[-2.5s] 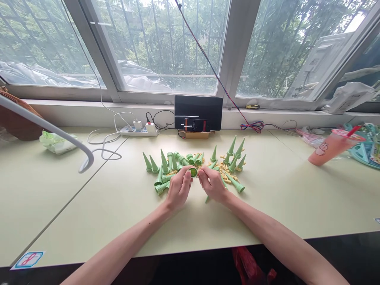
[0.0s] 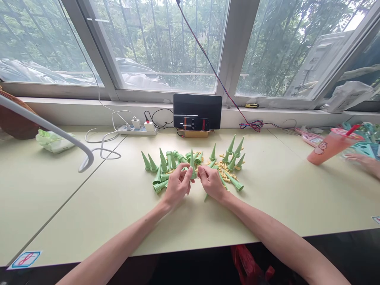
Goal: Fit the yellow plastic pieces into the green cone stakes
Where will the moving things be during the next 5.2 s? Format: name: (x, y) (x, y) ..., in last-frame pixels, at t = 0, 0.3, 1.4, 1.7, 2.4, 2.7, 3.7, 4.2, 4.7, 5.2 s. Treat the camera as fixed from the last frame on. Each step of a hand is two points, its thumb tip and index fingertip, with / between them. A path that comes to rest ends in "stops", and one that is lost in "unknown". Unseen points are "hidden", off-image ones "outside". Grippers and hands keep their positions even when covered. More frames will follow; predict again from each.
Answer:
green cone stake: (192, 165) (192, 166) (197, 165) (197, 167) (195, 173) (196, 178) (197, 164) (194, 165) (192, 173) (191, 174)
left hand: (194, 169)/(193, 170) (193, 168)/(192, 170) (195, 172)/(194, 161) (196, 173)/(196, 166) (195, 172)/(193, 179) (195, 171)/(188, 183) (196, 171)/(195, 167) (196, 169)/(190, 178) (193, 170)/(185, 183) (193, 170)/(187, 183)

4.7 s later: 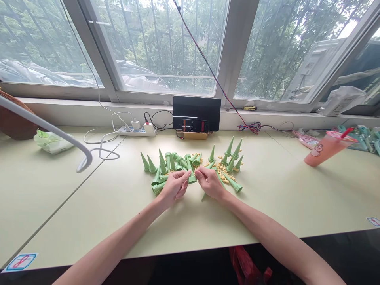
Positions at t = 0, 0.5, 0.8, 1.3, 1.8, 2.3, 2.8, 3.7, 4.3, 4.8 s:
green cone stake: (191, 174) (190, 176) (191, 176) (191, 171) (192, 166) (193, 165) (193, 165) (195, 166) (195, 167) (192, 165)
left hand: (192, 171)/(184, 185) (192, 171)/(186, 185) (192, 170)/(186, 185) (190, 168)/(193, 181) (192, 173)/(194, 176) (196, 177)/(195, 170) (195, 174)/(199, 172) (195, 171)/(192, 183) (195, 171)/(191, 183) (193, 170)/(190, 180)
right hand: (195, 171)/(201, 181) (196, 172)/(198, 181) (196, 172)/(197, 180) (198, 171)/(197, 180) (198, 170)/(197, 177) (198, 169)/(203, 178) (197, 170)/(200, 180) (188, 179)/(200, 186) (188, 179)/(201, 187) (191, 176)/(203, 185)

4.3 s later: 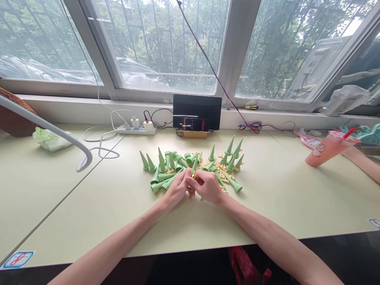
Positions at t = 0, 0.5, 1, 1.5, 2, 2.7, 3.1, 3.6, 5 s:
green cone stake: (195, 166) (192, 164) (187, 164) (190, 173) (194, 179) (195, 185) stops
left hand: (194, 170)/(191, 182) (192, 169)/(190, 179) (193, 170)/(190, 171) (194, 178)/(192, 171) (194, 181)/(196, 179) (197, 179)/(197, 182) (197, 179)/(197, 183) (197, 179)/(197, 183) (194, 174)/(194, 167)
right hand: (187, 178)/(200, 186) (191, 175)/(202, 184) (200, 167)/(206, 179) (212, 157)/(215, 168) (207, 162)/(206, 164) (203, 169)/(202, 164) (202, 171)/(201, 166) (203, 172)/(201, 170) (199, 170)/(195, 169)

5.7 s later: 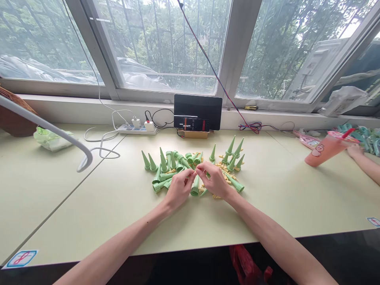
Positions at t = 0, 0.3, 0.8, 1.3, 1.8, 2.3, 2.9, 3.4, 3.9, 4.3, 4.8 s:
green cone stake: (195, 186) (195, 186) (195, 186) (195, 186) (196, 185) (197, 184) (196, 178) (191, 170) (188, 167) stops
small yellow plastic piece: (195, 170) (196, 170) (203, 163) (202, 164) (201, 164) (198, 167) (199, 166) (199, 166) (200, 165) (198, 166) (195, 168)
left hand: (196, 174)/(197, 180) (197, 174)/(197, 180) (197, 176)/(198, 177) (197, 176)/(201, 175) (201, 184)/(202, 183) (203, 186)/(202, 190) (199, 181)/(203, 177) (196, 173)/(196, 166) (193, 170)/(193, 163) stops
right hand: (198, 171)/(197, 173) (199, 170)/(196, 173) (206, 163)/(203, 165) (205, 163)/(202, 167) (204, 164)/(200, 167) (201, 166)/(198, 167) (202, 166)/(199, 168) (201, 166)/(199, 164) (203, 164)/(200, 165) (201, 166)/(199, 167) (198, 169)/(196, 168)

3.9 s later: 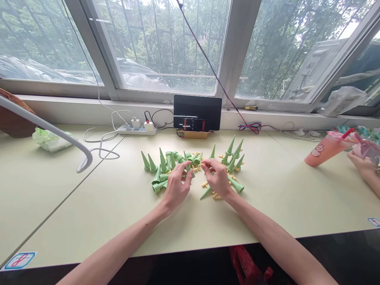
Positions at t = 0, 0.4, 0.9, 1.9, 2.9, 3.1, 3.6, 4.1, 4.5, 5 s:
right hand: (203, 165)/(200, 165) (201, 167)/(199, 167) (198, 170)/(196, 169) (197, 171)/(194, 169) (197, 171)/(195, 173) (197, 170)/(195, 174) (197, 171)/(195, 173) (197, 171)/(196, 174) (197, 169)/(203, 181) (195, 173)/(196, 172)

